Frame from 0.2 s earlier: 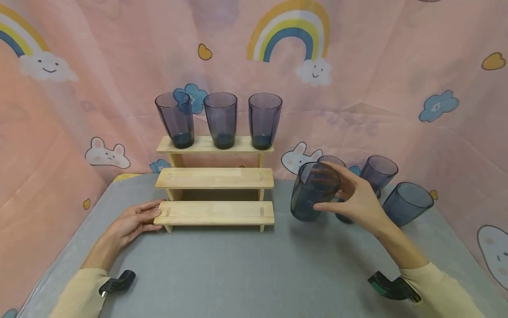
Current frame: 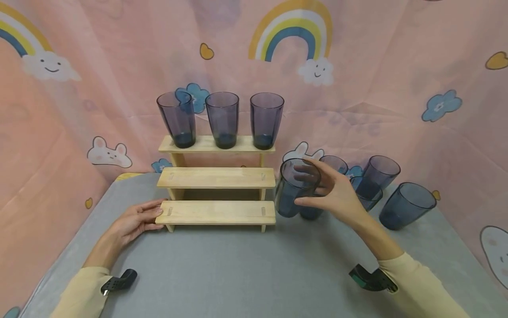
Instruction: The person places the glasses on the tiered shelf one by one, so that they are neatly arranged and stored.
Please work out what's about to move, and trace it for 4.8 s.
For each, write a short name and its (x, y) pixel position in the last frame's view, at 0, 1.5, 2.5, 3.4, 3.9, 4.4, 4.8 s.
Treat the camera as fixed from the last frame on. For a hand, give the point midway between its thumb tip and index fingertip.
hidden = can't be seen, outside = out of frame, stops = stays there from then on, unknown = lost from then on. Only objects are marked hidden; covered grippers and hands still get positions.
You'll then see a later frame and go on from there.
blue-gray translucent glass: (296, 187) (182, 159) (173, 158) stops
right hand: (305, 178) (192, 148) (186, 147) (261, 174) (317, 174) (388, 176) (415, 184)

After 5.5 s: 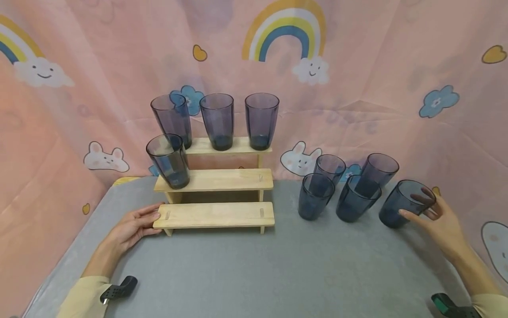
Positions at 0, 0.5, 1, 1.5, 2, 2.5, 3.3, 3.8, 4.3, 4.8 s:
blue-gray translucent glass: (406, 203) (412, 203) (419, 189) (413, 178) (385, 168) (348, 164) (298, 165) (269, 164) (243, 163) (228, 157)
right hand: (417, 197) (426, 194) (429, 181) (422, 169) (395, 160) (358, 157) (308, 158) (279, 158) (255, 156) (239, 149)

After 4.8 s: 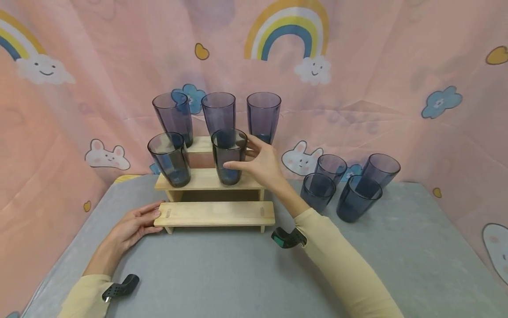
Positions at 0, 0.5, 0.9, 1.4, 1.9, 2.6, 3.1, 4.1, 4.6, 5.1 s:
blue-gray translucent glass: (229, 156) (217, 159) stops
purple-gray translucent glass: (379, 173) (379, 173) (379, 173) (379, 173) (379, 173) (379, 173) (381, 173) (397, 177) (399, 163) (393, 155)
right hand: (240, 148) (228, 151) (229, 151) (261, 146) (343, 134) (395, 164) (391, 170) (409, 170) (411, 158) (405, 149)

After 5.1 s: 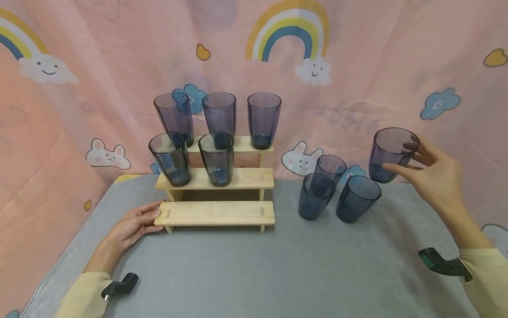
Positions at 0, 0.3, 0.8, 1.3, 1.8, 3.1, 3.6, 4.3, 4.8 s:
purple-gray translucent glass: (392, 155) (381, 152) (356, 149) (333, 147) (298, 153) (263, 159) stops
right hand: (404, 150) (396, 146) (370, 142) (345, 141) (310, 147) (278, 152) (330, 158) (377, 189) (370, 194)

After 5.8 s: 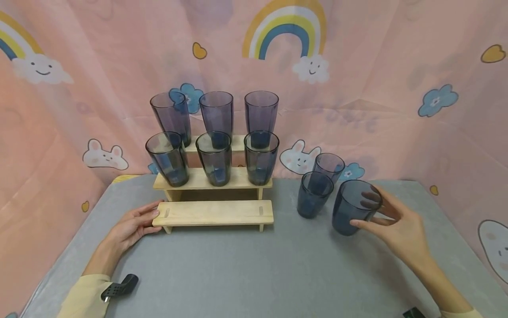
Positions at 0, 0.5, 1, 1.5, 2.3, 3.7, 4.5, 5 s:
blue-gray translucent glass: (355, 207) (323, 209) (278, 207) (242, 208) (186, 197) (169, 199) stops
right hand: (368, 201) (335, 202) (291, 204) (252, 204) (199, 193) (208, 192) (310, 172) (332, 186)

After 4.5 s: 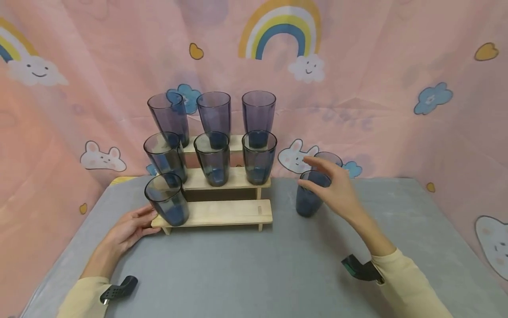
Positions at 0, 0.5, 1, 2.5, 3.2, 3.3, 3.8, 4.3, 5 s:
blue-gray translucent glass: (312, 194) (312, 194) (313, 192) (291, 194) (260, 195) (257, 192) (231, 196) (215, 198) (214, 197)
right hand: (308, 171) (329, 184) (322, 190) (301, 195) (271, 195) (268, 194) (244, 195) (230, 197) (236, 194)

